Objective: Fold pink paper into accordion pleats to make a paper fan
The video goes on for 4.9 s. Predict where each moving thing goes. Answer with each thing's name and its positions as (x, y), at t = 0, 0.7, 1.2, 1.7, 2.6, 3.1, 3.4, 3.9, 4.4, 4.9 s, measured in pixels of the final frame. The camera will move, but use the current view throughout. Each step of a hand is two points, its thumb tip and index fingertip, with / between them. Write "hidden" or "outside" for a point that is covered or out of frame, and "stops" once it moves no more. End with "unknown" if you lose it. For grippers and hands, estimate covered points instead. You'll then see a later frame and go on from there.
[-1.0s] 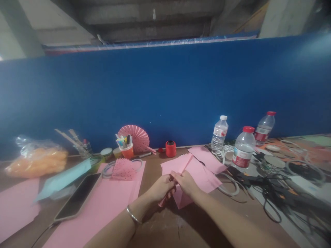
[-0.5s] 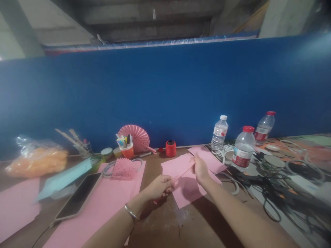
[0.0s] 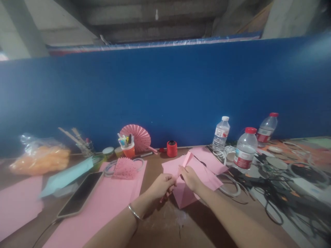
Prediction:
pleated pink paper: (179, 175) (174, 181) (167, 171) (174, 166) (174, 174) (175, 176) (176, 167) (171, 175) (171, 176) (173, 177)
left hand: (176, 177)/(175, 186) (175, 176)/(178, 185) (170, 173)/(168, 179) unknown
right hand: (179, 164)/(184, 177) (175, 169)/(179, 182) (179, 164)/(181, 172) (176, 172)/(178, 178) (176, 168)/(177, 170) (180, 176)/(178, 173) (180, 169)/(182, 168) (173, 178)/(174, 176) stops

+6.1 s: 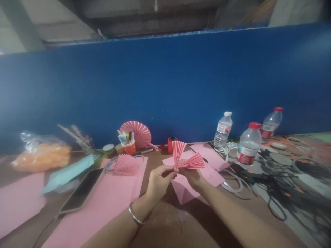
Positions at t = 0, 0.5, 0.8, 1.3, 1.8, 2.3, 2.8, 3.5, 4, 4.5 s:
pleated pink paper: (178, 165) (177, 166) (178, 165) (183, 161) (182, 163) (179, 160) (172, 162) stops
left hand: (177, 173)/(177, 170) (175, 171)/(173, 170) (174, 172)/(175, 170) (172, 173)/(174, 172) (175, 176)/(174, 177) (176, 169)/(174, 167) (174, 168)/(175, 165) (177, 169)/(178, 171) (177, 172)/(179, 173) (178, 173)/(180, 175)

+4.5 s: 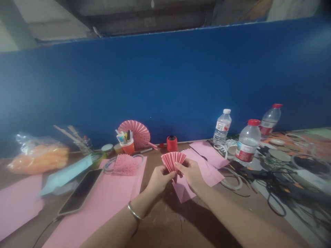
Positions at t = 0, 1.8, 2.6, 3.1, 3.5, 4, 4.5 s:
pleated pink paper: (173, 162) (177, 166) (180, 164) (181, 164) stops
left hand: (178, 172)/(179, 173) (177, 179)/(181, 182) (177, 169)/(181, 176) (180, 171)/(182, 173) (176, 170)/(178, 172) (174, 169)/(177, 177) (178, 173)/(179, 176)
right hand: (175, 163)/(176, 165) (173, 170)/(178, 171) (180, 162)/(180, 165) (184, 156)/(185, 165) (180, 162)/(180, 168) (181, 163)/(181, 162) (186, 160)/(185, 161)

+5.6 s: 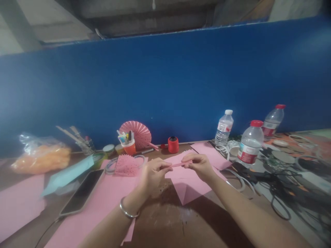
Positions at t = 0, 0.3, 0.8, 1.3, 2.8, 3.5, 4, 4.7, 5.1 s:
pleated pink paper: (178, 165) (177, 163) (177, 163) (178, 156) (175, 176) (175, 176) (177, 175) (178, 166) (178, 165)
left hand: (171, 168)/(171, 167) (171, 167)/(171, 163) (167, 166)/(169, 166) (173, 169)/(172, 168) (176, 170)/(175, 169) (177, 172)/(175, 170) (176, 171)/(175, 170) (177, 171)/(177, 167) (174, 168)/(174, 165)
right hand: (184, 167)/(184, 162) (186, 165)/(187, 163) (186, 163)/(186, 163) (177, 165)/(177, 162) (179, 180)/(172, 179) (179, 176)/(174, 176) (177, 178)/(175, 178) (178, 169)/(179, 169) (177, 172)/(176, 170)

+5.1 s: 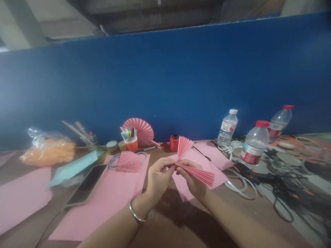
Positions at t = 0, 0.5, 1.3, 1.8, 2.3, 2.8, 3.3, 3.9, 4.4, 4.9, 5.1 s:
pleated pink paper: (179, 163) (181, 164) (189, 159) (192, 161) (190, 159) (190, 159) (189, 161) (179, 158) (177, 160) (176, 158) (172, 158)
left hand: (176, 165)/(176, 162) (176, 167)/(177, 168) (173, 170)/(173, 169) (175, 168)/(175, 167) (174, 168)/(176, 166) (178, 167)/(178, 164) (175, 166)/(178, 165) (176, 164)/(175, 160) (176, 162)/(173, 157) (177, 164)/(175, 157) (173, 160)/(170, 155)
right hand: (179, 169)/(177, 167) (179, 168)/(177, 171) (184, 172)/(179, 159) (184, 169)/(182, 163) (184, 167)/(181, 158) (186, 166)/(185, 158) (186, 166)/(186, 160) (182, 159)/(181, 156) (182, 158)/(182, 155) (179, 161)/(180, 162) (181, 160)/(181, 160)

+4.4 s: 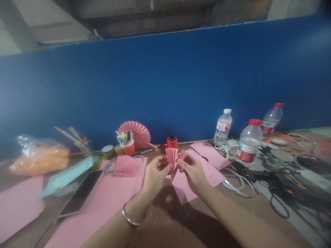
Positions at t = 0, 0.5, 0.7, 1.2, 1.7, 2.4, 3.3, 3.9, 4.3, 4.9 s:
pleated pink paper: (174, 162) (172, 161) (168, 160) (169, 176) (170, 167) (172, 164) (170, 160) stops
left hand: (172, 165)/(170, 159) (173, 166)/(171, 160) (169, 163)/(167, 157) (163, 158)/(162, 158) (166, 160)/(163, 156) (167, 161)/(165, 157) (172, 165)/(167, 155) (172, 166)/(169, 157) stops
right hand: (178, 160)/(178, 157) (176, 163)/(176, 164) (177, 162)/(178, 162) (172, 181)/(171, 179) (169, 176)/(170, 179) (171, 178)/(172, 181) (176, 168)/(175, 179) stops

